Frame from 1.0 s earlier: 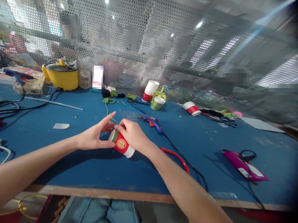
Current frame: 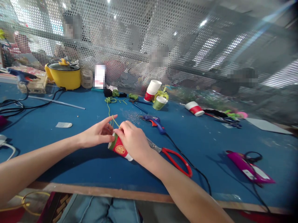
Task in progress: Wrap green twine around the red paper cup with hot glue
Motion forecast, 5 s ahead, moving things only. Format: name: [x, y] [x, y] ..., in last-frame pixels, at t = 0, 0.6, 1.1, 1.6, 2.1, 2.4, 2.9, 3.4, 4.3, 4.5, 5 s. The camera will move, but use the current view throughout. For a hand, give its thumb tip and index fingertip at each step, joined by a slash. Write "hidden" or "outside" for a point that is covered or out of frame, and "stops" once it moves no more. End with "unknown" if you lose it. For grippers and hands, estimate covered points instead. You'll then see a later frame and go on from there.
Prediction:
red and white paper cup with green twine wrap: [120, 149] [121, 147] [118, 148] [118, 148] [118, 148] [118, 148] [117, 149] [126, 150] [126, 144] [125, 142] [124, 137]
green twine strand: [112, 118] [112, 117] [112, 119] [112, 119] [112, 119] [112, 119] [111, 120] [113, 118] [118, 119] stops
left hand: [115, 138]/[118, 116] [115, 139]/[118, 114] [115, 141]/[119, 117] [115, 140]/[118, 120] [115, 142]/[119, 119] [115, 141]/[119, 120] [115, 140]/[119, 121] [117, 148]/[123, 121] [116, 144]/[115, 110] [114, 143]/[115, 110] [115, 140]/[115, 107]
right hand: [115, 129]/[119, 131] [116, 129]/[120, 133] [114, 130]/[117, 131] [115, 130]/[118, 131] [115, 130]/[118, 130] [114, 130]/[118, 131] [113, 131]/[117, 132] [115, 118]/[119, 124] [153, 117]/[155, 117] [153, 122]/[154, 119] [146, 134]/[146, 135]

